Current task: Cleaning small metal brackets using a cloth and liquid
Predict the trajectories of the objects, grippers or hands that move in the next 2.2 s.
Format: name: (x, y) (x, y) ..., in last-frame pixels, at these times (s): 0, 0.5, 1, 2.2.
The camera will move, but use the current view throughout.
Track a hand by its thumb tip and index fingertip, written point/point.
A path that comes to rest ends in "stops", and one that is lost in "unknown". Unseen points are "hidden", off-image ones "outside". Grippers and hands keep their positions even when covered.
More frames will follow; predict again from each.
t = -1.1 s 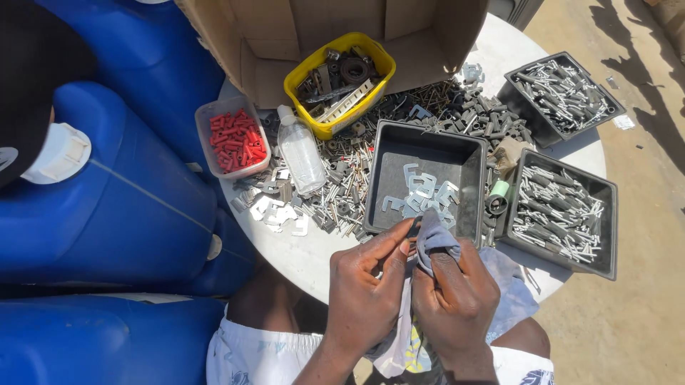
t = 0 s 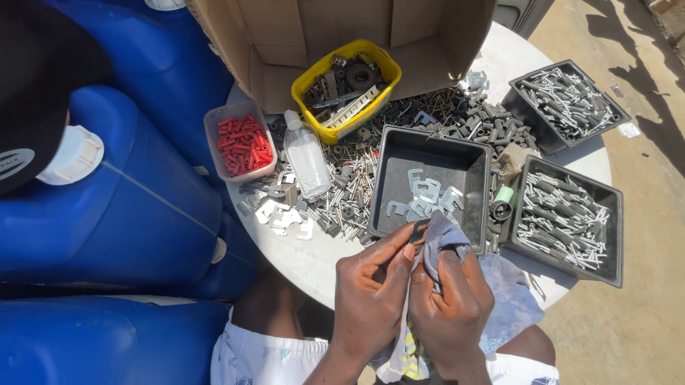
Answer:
small metal bracket: (418, 229) (406, 222) (390, 225) (391, 228)
blue-grey cloth: (442, 243) (407, 260) (396, 274) (404, 262)
left hand: (411, 249)/(418, 224) (399, 245)/(414, 218) (379, 232)/(394, 228) (378, 229)/(396, 236)
right hand: (425, 257)/(425, 270) (418, 279)/(407, 275) (406, 282)/(395, 286) (409, 275)/(398, 281)

